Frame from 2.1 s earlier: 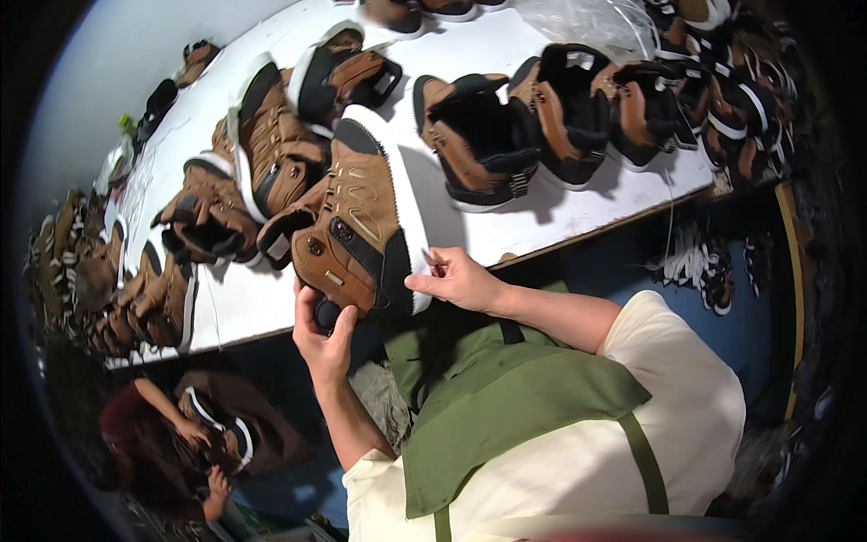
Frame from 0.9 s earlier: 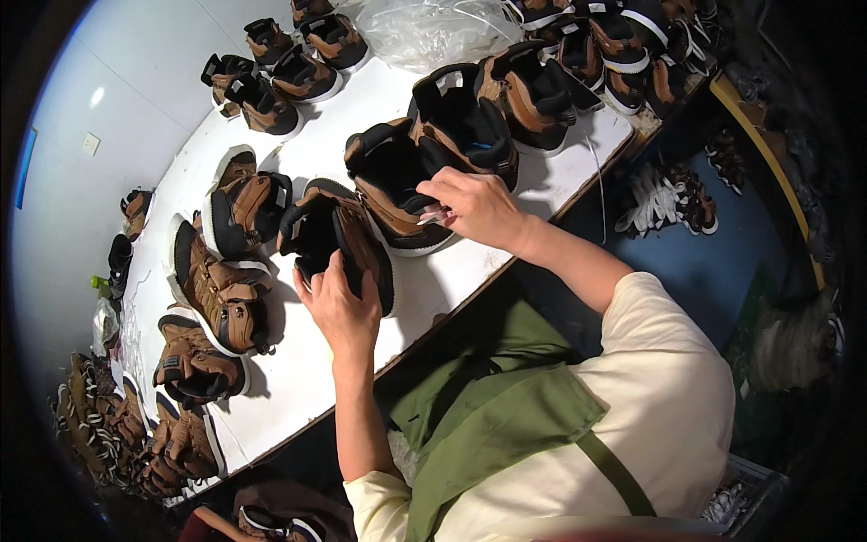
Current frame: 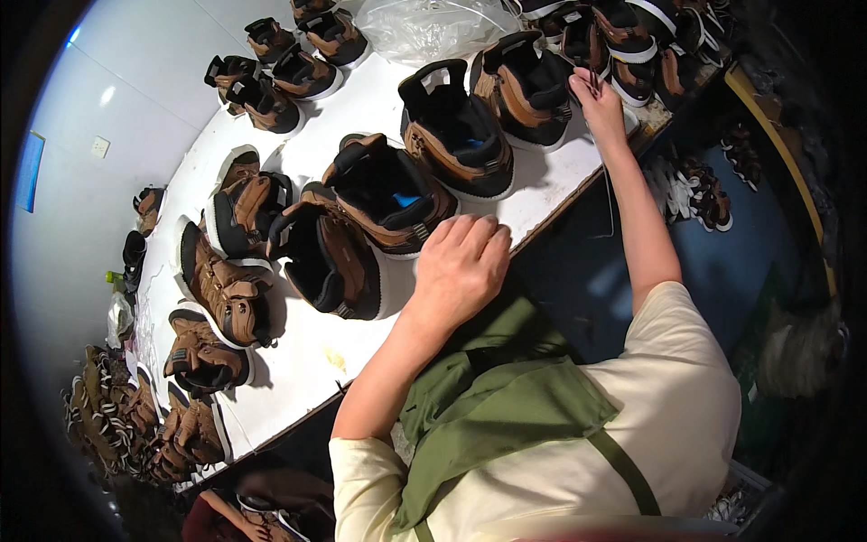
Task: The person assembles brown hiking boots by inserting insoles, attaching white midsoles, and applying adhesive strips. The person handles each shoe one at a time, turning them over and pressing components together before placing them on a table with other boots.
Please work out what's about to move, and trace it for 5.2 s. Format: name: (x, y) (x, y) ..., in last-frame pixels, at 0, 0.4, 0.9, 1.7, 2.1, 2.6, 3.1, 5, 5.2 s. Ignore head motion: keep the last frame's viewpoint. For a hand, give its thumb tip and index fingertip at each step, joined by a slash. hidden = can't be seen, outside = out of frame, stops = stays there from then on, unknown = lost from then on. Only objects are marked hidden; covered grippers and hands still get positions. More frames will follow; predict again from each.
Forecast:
brown hiking boot with white sole: (385, 194) (385, 194) (385, 194) (385, 194) (385, 194) (385, 194) (381, 201) (479, 30) (476, 12)
brown hiking boot with white sole: (455, 131) (455, 131) (440, 145) (432, 141) (438, 153) stops
pink thread snips: (592, 83) (573, 82) (554, 111) (539, 94) (552, 73) (527, 79) (534, 84) (569, 101) (567, 88)
left hand: (498, 241)/(500, 230) (542, 247)/(547, 236) (465, 183)/(443, 152) (464, 181)/(444, 157) (496, 234)/(493, 200) (384, 266)/(365, 235) (384, 258)/(360, 222) (444, 76)/(440, 45) (443, 60)/(431, 32)
right hand: (571, 78)/(572, 73) (551, 84)/(550, 76) (526, 109)/(529, 91) (515, 94)/(532, 79) (531, 83)/(527, 72) (510, 86)/(510, 63) (516, 89)/(515, 70) (544, 101)/(532, 75) (544, 89)/(532, 64)

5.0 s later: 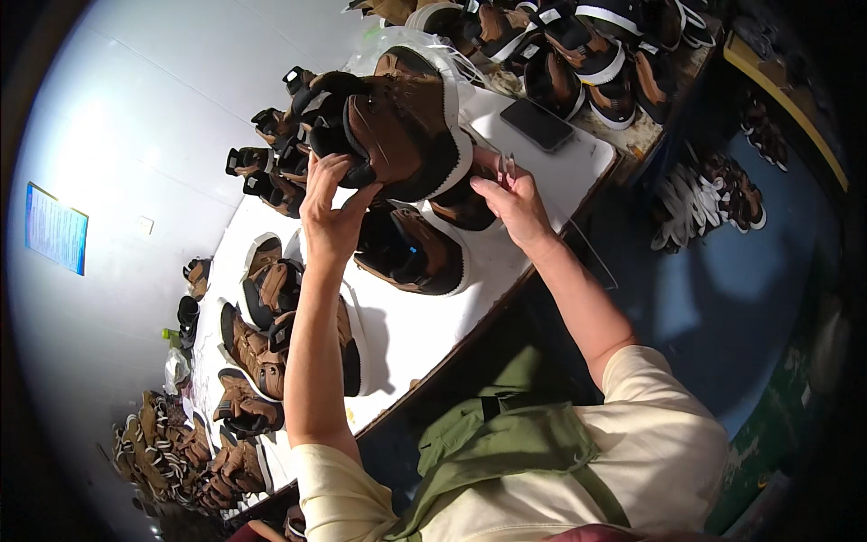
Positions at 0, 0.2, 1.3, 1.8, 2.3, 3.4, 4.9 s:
brown hiking boot with white sole: (341, 347) (341, 347) (341, 347) (341, 347) (341, 347) (320, 340) (360, 272)
brown hiking boot with white sole: (393, 129) (386, 111) (424, 137) (433, 147) (414, 154) (412, 144) (412, 144)
brown hiking boot with white sole: (410, 248) (410, 248) (410, 248) (410, 248) (410, 248) (396, 258) (398, 223)
pink thread snips: (505, 168) (504, 152) (506, 173) (504, 174) (503, 177) (459, 253) hidden
left hand: (374, 183)/(358, 160) (368, 169)/(346, 151) (415, 138)/(407, 125) (462, 146)/(438, 141) (432, 293)/(403, 269) (325, 390)/(309, 375) (251, 272)/(245, 285)
right hand: (476, 178)/(465, 150) (476, 164)/(464, 137) (480, 193)/(485, 157) (511, 172)/(509, 170) (473, 179)/(469, 157) (433, 267)/(431, 244) (412, 357)/(394, 350)

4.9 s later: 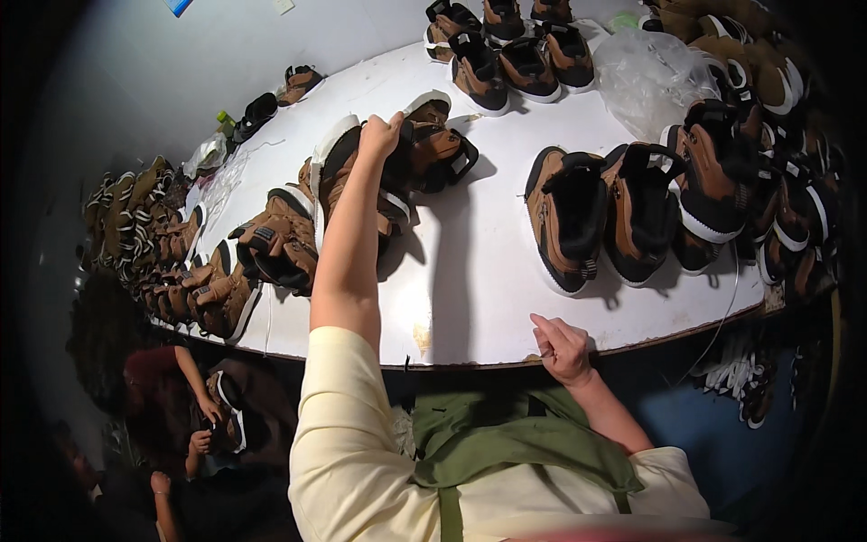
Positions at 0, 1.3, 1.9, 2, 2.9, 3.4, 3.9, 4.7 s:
brown hiking boot with white toe strip: (431, 146) (460, 320) (448, 347) (447, 348) (438, 350) stops
pink thread snips: hidden (479, 270) (444, 292) (444, 292) (437, 300) (433, 304) (433, 304) (441, 300)
left hand: (404, 116)/(381, 123) (395, 357)/(413, 338) (389, 331)/(388, 330) (388, 330)/(385, 334) (373, 317)/(381, 321) (377, 329)/(380, 325) (377, 336)/(383, 322) (379, 337)/(388, 322)
right hand: (541, 329)/(537, 313) (463, 272)/(448, 279) (433, 306)/(429, 304) (433, 306)/(428, 303) (421, 317)/(419, 306) (415, 324)/(416, 306) (415, 325)/(415, 305) (426, 315)/(424, 309)

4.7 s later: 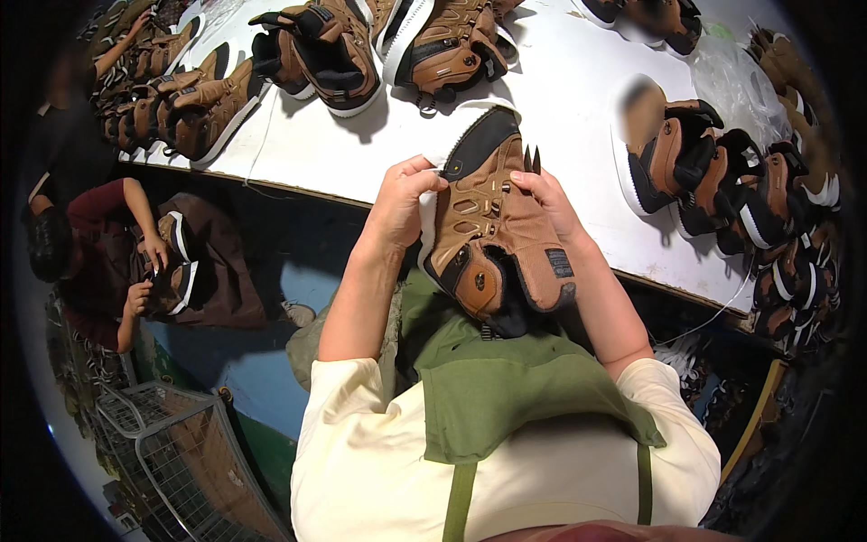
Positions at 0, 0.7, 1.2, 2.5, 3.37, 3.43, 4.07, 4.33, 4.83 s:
brown hiking boot with white toe strip: (496, 222) (495, 221) (494, 216) (423, 205) (425, 198) (424, 202) (430, 199) (488, 207) (536, 180)
pink thread snips: (532, 163) (529, 160) (520, 152) (409, 138) (539, 121) (539, 124) (552, 136) (558, 142) (558, 142)
left hand: (440, 182)/(455, 167) (456, 181)/(456, 171) (429, 166)/(450, 163) (344, 187)/(365, 168) (343, 188)/(367, 171) (343, 187)/(366, 170) (351, 185)/(380, 169) (404, 173)/(441, 160) (470, 114)/(495, 111)
right hand: (516, 173)/(498, 166) (514, 169)/(496, 168) (505, 162)/(486, 168) (404, 149)/(396, 164) (535, 132)/(543, 112) (542, 133)/(548, 113) (501, 127)/(497, 112) (483, 97)/(457, 83) (561, 75)/(535, 67)

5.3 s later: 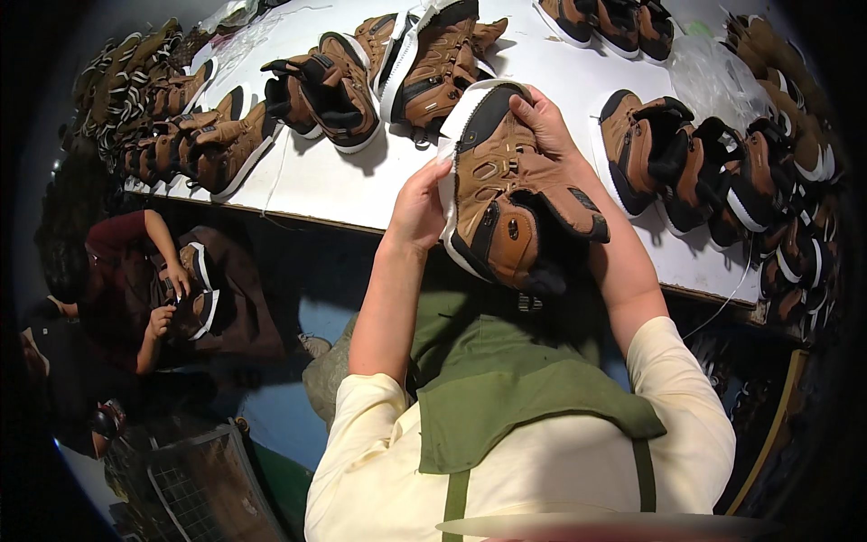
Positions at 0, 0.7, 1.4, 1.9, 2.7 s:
brown hiking boot with white toe strip: (512, 192) (524, 190) (469, 184) (483, 193) (491, 190)
left hand: (446, 156)/(466, 145) (474, 166)/(473, 148) (433, 161)/(439, 156) (444, 190)/(443, 165) (452, 174)/(456, 160)
right hand: (513, 95)/(500, 92) (526, 101)/(510, 99) (624, 250)/(621, 238) (589, 235)/(581, 230) (573, 238)/(562, 226)

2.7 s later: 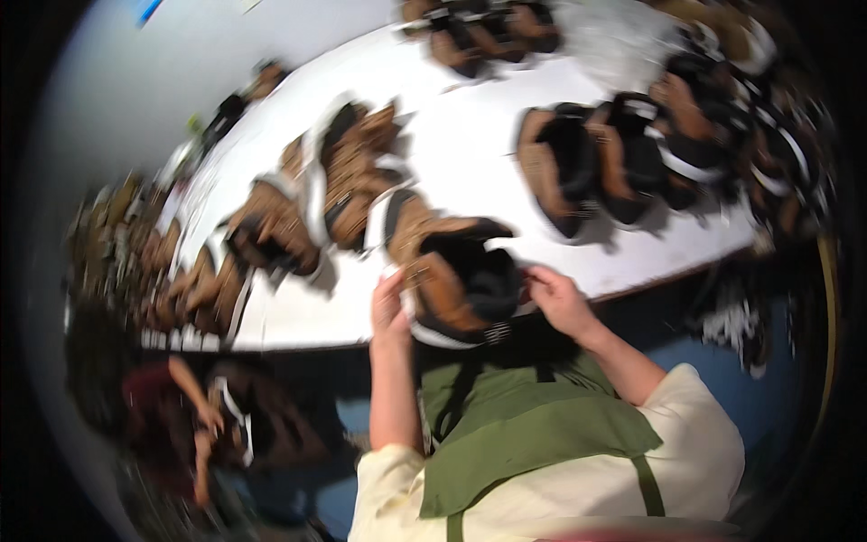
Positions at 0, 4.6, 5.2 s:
white sheet of red arrow stickers: hidden (752, 96) (494, 177)
left hand: (403, 268)/(405, 253) (391, 262)/(390, 253) (389, 228)/(366, 217)

